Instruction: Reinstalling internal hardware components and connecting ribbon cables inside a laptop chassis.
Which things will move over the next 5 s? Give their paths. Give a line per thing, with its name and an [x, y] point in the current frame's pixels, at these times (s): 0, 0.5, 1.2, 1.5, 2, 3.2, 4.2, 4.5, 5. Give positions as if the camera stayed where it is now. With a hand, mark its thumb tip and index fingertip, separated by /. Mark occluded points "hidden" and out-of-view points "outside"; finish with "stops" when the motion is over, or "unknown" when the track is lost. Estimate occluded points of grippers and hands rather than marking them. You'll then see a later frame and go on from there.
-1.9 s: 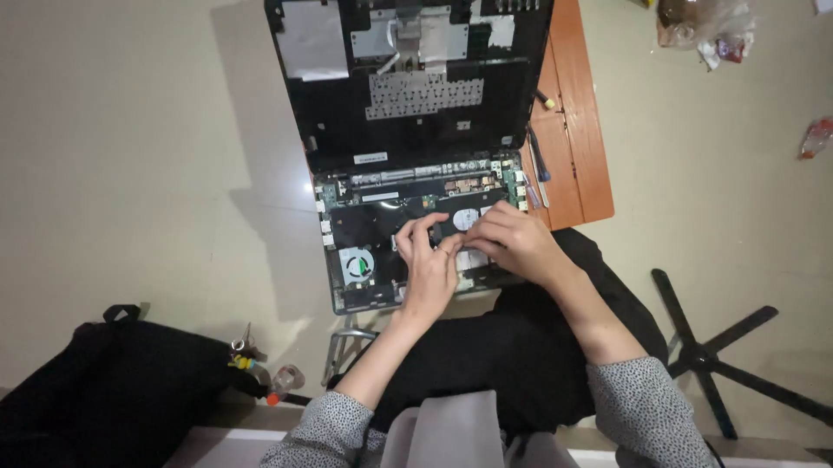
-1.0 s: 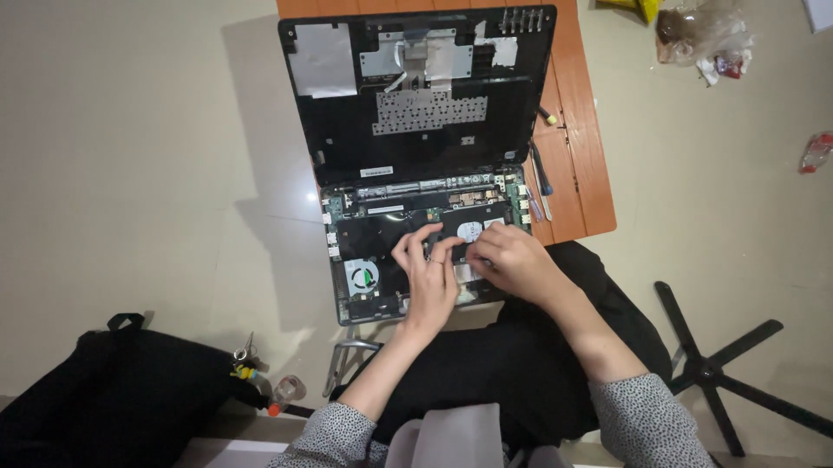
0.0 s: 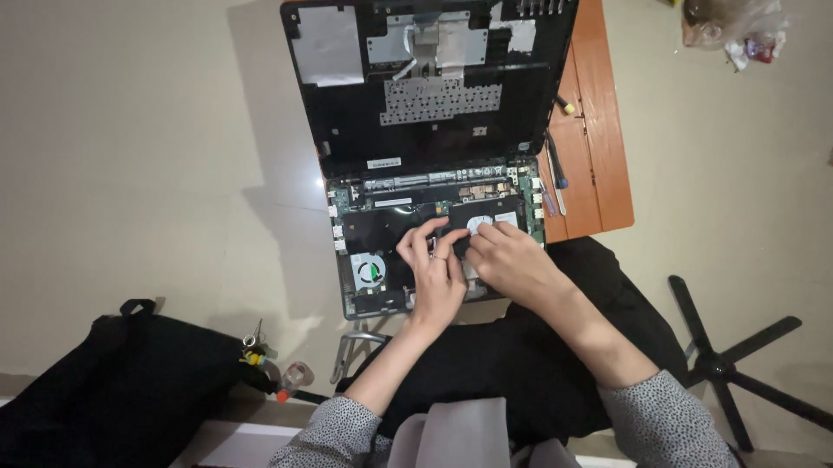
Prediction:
black and blue precision screwdriver: [556, 164] [556, 164] [556, 164] [556, 164] [590, 172] [533, 237] [523, 246] [518, 250] [507, 252]
left hand: [451, 253]/[471, 231] [447, 253]/[469, 230] [449, 254]/[472, 236] [447, 253]/[470, 239] [447, 252]/[467, 238] [468, 255]/[467, 251] [465, 254]/[465, 246] [467, 252]/[467, 244] [458, 250]/[463, 243]
right hand: [477, 247]/[478, 250] [479, 250]/[485, 255] [568, 186]/[568, 176] [549, 193]/[562, 187] [591, 181]/[600, 169] [514, 233]/[517, 227] [498, 255]/[487, 247] [490, 257]/[487, 248] [488, 259]/[481, 247]

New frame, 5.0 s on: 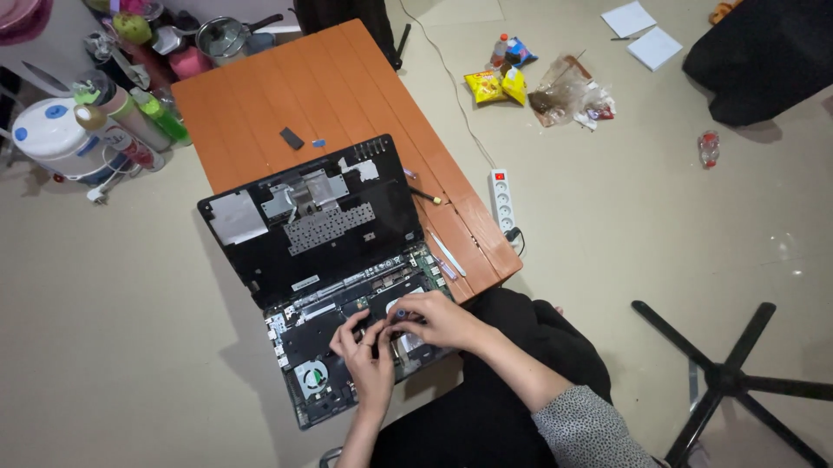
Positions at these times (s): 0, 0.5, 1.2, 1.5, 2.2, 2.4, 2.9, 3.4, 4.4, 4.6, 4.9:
black and blue precision screwdriver: [398, 317] [400, 309] [405, 303] [407, 305] [404, 305] [406, 299] [411, 305] [406, 313] stops
left hand: [388, 331]/[390, 324] [388, 332]/[389, 323] [393, 330]/[392, 323] [392, 333]/[392, 327] [392, 331]/[392, 323] [389, 330]/[391, 321] [372, 336]/[383, 327] stops
right hand: [398, 329]/[390, 321] [397, 325]/[391, 316] [404, 320]/[396, 314] [404, 324]/[395, 317] [401, 323]/[400, 321] [402, 320]/[399, 317] [405, 328]/[400, 317] [404, 331]/[408, 327] [402, 335]/[399, 329] stops

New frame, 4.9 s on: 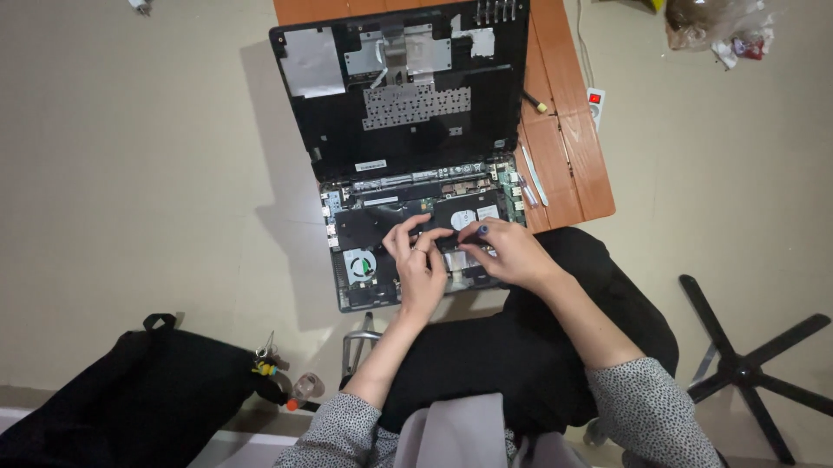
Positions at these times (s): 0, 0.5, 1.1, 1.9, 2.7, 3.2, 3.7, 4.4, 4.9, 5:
black and blue precision screwdriver: [475, 234] [474, 237] [472, 238] [475, 244] [480, 247] [492, 249] [513, 254] hidden hidden hidden
left hand: [431, 243]/[452, 234] [434, 247]/[452, 238] [459, 250]/[454, 250] [466, 250]/[456, 248] [469, 253]/[462, 243] [471, 263]/[466, 246] [478, 261]/[476, 251] [474, 258]/[474, 251] [477, 259]/[476, 256] [479, 260]/[481, 243]
right hand: [469, 249]/[464, 241] [466, 251]/[467, 243] [458, 255]/[463, 240] [463, 248]/[469, 244] [469, 250]/[478, 244] [485, 259]/[482, 247] [505, 263]/[499, 256] [499, 260]/[504, 249] [509, 258]/[503, 261] [501, 256]/[498, 259]

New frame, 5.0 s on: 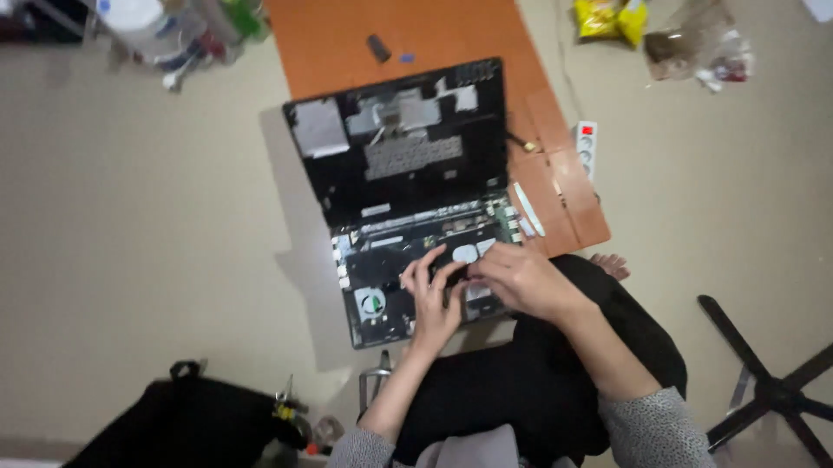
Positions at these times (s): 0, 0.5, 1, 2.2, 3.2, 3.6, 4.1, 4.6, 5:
black and blue precision screwdriver: hidden hidden hidden hidden hidden [510, 226] [516, 226] [520, 213] [600, 173]
left hand: [467, 280]/[465, 264] [441, 285]/[449, 262] [463, 275]/[463, 273] [469, 283]/[455, 270] [464, 282]/[460, 263] [473, 281]/[460, 259] [476, 283]/[466, 260] [471, 282]/[465, 259] [469, 282]/[466, 261]
right hand: [479, 275]/[478, 279] [460, 272]/[474, 271] [451, 277]/[469, 271] [464, 276]/[467, 275] [462, 283]/[468, 278] [488, 234]/[497, 232] [508, 230]/[505, 227] [512, 218]/[506, 209] [589, 166]/[588, 168]

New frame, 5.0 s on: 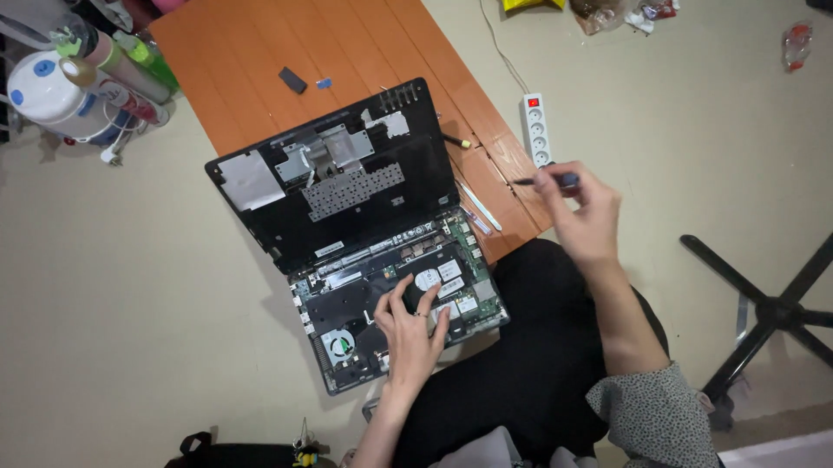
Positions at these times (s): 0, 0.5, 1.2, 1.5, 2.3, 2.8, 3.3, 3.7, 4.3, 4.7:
black and blue precision screwdriver: [549, 181] [556, 176] [513, 175] [511, 177] [502, 173] [505, 171] [521, 171] [467, 219] [443, 239] [448, 227]
left hand: [448, 307]/[440, 286] [441, 305]/[431, 283] [435, 304]/[427, 284] [435, 305]/[427, 285] [436, 302]/[427, 284] [436, 304]/[429, 285] [433, 307]/[424, 287] [446, 309]/[433, 278] [448, 306]/[448, 283] [446, 292]/[442, 271]
right hand: [537, 176]/[537, 178] [547, 188]/[547, 186] [514, 184]/[513, 181] [512, 184]/[513, 182] [504, 180]/[508, 173] [507, 178]/[509, 178] [514, 181]/[511, 175] [459, 226]/[455, 219] [459, 247]/[443, 244] [451, 236]/[446, 230]

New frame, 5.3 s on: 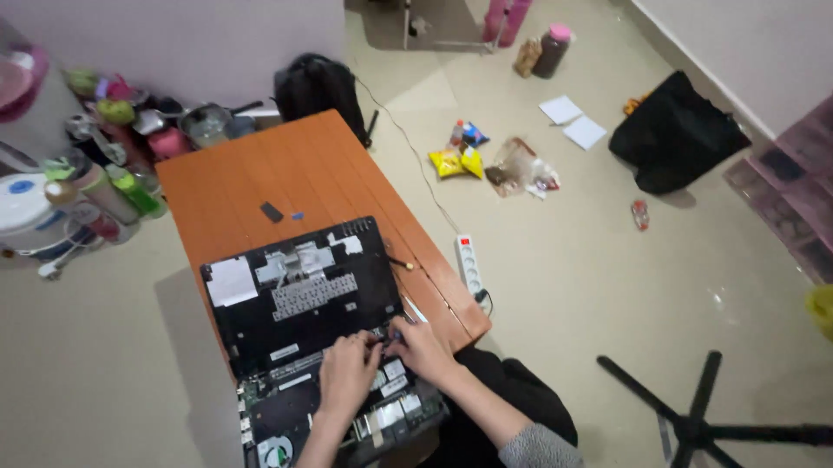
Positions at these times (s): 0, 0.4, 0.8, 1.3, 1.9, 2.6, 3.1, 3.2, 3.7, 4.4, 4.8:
left hand: [377, 348]/[370, 346] [375, 353]/[381, 338] [387, 360]/[380, 348] [386, 354]/[382, 351] [385, 359]/[384, 356] [386, 357]/[386, 351] [380, 353]/[380, 350] [382, 353]/[383, 348] [382, 357]/[383, 351] [383, 359]/[384, 352] [383, 364]/[383, 358]
right hand: [390, 349]/[393, 338] [386, 348]/[389, 337] [386, 346]/[392, 337] [389, 345]/[391, 335] [396, 350]/[392, 344] [395, 351]/[397, 349] [398, 352]/[402, 349] [397, 353]/[398, 349] [395, 357]/[392, 350] stops

